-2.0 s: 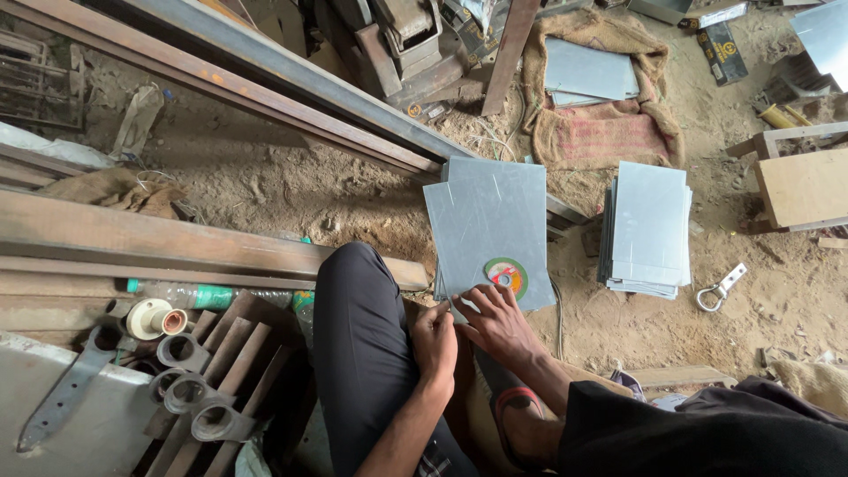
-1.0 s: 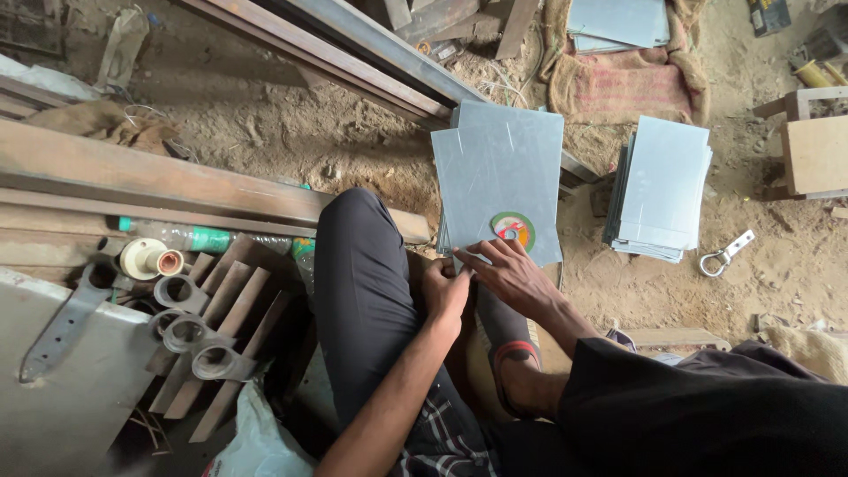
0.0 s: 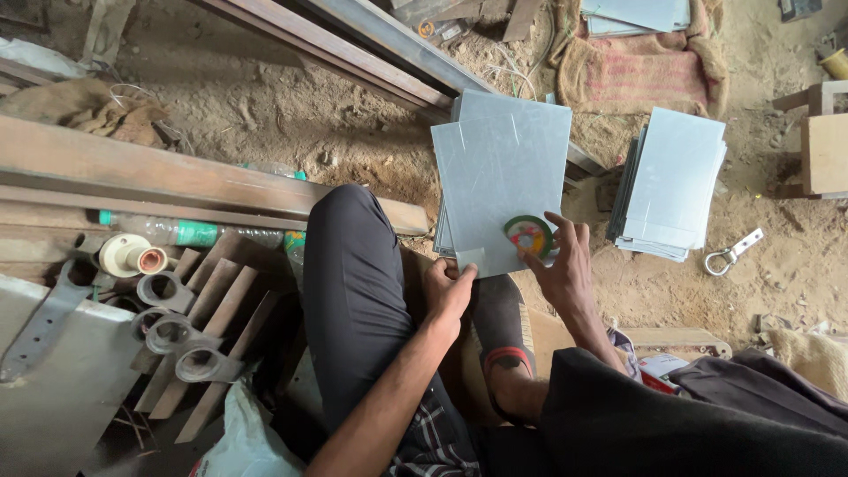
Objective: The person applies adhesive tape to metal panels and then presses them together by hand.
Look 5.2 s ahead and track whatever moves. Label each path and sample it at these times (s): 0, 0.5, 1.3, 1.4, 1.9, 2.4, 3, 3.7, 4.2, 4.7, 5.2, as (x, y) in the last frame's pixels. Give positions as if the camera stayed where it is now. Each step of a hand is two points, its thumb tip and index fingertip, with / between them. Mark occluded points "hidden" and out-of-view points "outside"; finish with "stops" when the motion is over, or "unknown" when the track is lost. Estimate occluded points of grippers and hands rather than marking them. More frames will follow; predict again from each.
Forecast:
green and orange cutting disc: (529, 237) (501, 282) (490, 278) (489, 279) (517, 265) (508, 250) (501, 249) (500, 242) (502, 250) stops
right hand: (521, 255)/(545, 219) (515, 288)/(512, 279) (502, 287)/(499, 277) (501, 286)/(498, 277) (507, 272)/(505, 263) (499, 257)/(515, 269) (493, 251)/(505, 262) (491, 249)/(508, 263) (496, 256)/(508, 267) (491, 259)/(500, 263) (492, 260)/(501, 266)

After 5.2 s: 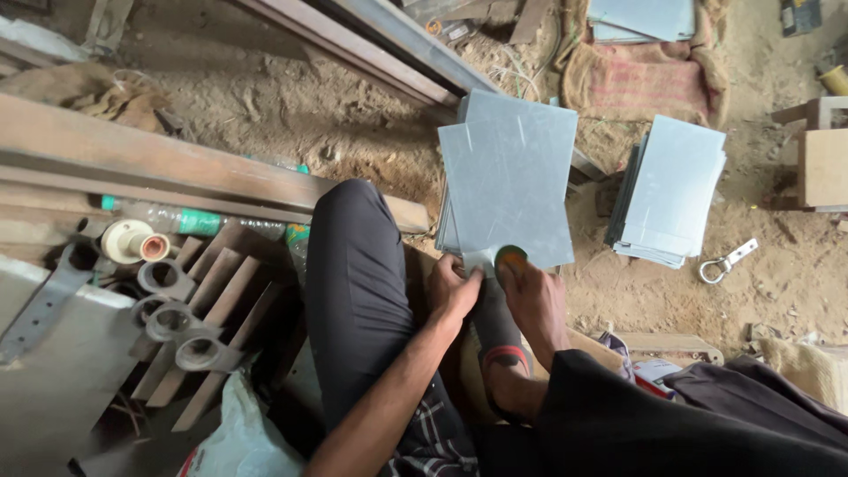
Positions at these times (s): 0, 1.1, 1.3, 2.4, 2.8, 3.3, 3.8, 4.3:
green and orange cutting disc: (511, 261) (508, 259) (499, 229) (535, 251) (533, 248) (515, 257) (540, 228) (605, 254)
left hand: (480, 268)/(464, 269) (481, 269)/(465, 271) (478, 266)/(465, 268) (486, 269)/(471, 277) (487, 271)/(475, 279) (482, 281)/(469, 281) (493, 276)/(480, 278) (491, 268)/(477, 274)
right hand: (502, 268)/(510, 274) (500, 264)/(508, 270) (494, 240)/(503, 251) (531, 259)/(531, 260) (531, 263)/(530, 261) (511, 266)/(516, 266) (534, 244)/(536, 242) (597, 254)/(595, 253)

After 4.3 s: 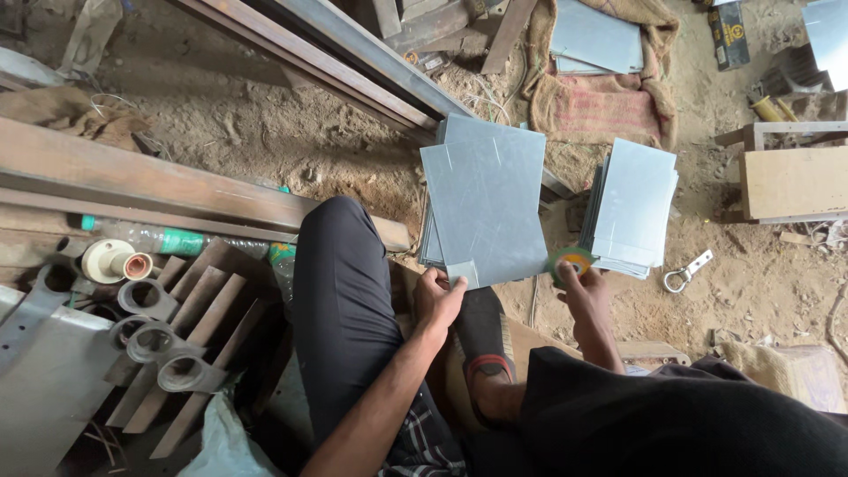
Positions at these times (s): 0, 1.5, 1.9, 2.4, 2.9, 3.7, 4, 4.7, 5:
green and orange cutting disc: (571, 264) (468, 257) (473, 262) (468, 260) (450, 259) (449, 261) (452, 261) (450, 264) (496, 246)
small square metal piece: (462, 274) (459, 275) (462, 277) (464, 276) (457, 277) (453, 277) (444, 274) (451, 279) (451, 282)
scratched grey metal sheet: (484, 209) (505, 225) (509, 226) (512, 224) (504, 223) (500, 224) (490, 222) (497, 226) (498, 230)
left hand: (463, 279)/(450, 285) (459, 279)/(450, 278) (461, 280)/(453, 279) (464, 281)/(454, 283) (459, 280)/(449, 280) (453, 281)/(447, 280) (445, 278)/(438, 276) (454, 282)/(446, 281) (454, 284)/(451, 280)
right hand: (563, 264)/(563, 262) (475, 264)/(467, 254) (478, 269)/(476, 261) (473, 269)/(473, 264) (459, 266)/(458, 260) (460, 267)/(455, 260) (465, 268)/(461, 260) (464, 269)/(459, 263) (464, 274)/(455, 267)

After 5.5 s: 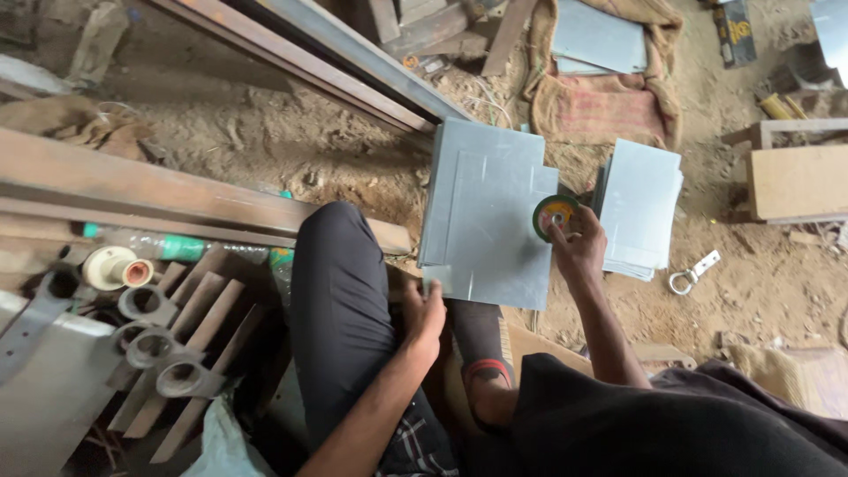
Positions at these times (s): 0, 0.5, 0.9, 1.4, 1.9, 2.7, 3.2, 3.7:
green and orange cutting disc: (558, 219) (562, 220) (583, 255) (550, 265) (543, 272) (558, 284) (533, 258) (519, 245)
small square metal piece: (437, 280) (419, 274) (417, 268) (433, 257) (446, 259) (437, 258) (435, 259) (458, 269)
scratched grey metal sheet: (501, 229) (503, 230) (527, 228) (509, 222) (510, 226) (514, 225) (498, 221) (515, 226)
left hand: (435, 282)/(429, 278) (417, 281)/(418, 277) (414, 271)/(417, 271) (429, 260)/(433, 254) (441, 266)/(442, 267) (434, 267)/(431, 269) (428, 274)/(423, 263) (449, 279)/(442, 272)
right hand: (549, 225)/(569, 205) (557, 224)/(552, 222) (576, 255)/(575, 251) (543, 265)/(541, 270) (538, 274)/(534, 273) (549, 285)/(552, 279) (527, 268)/(543, 241) (483, 287)/(497, 245)

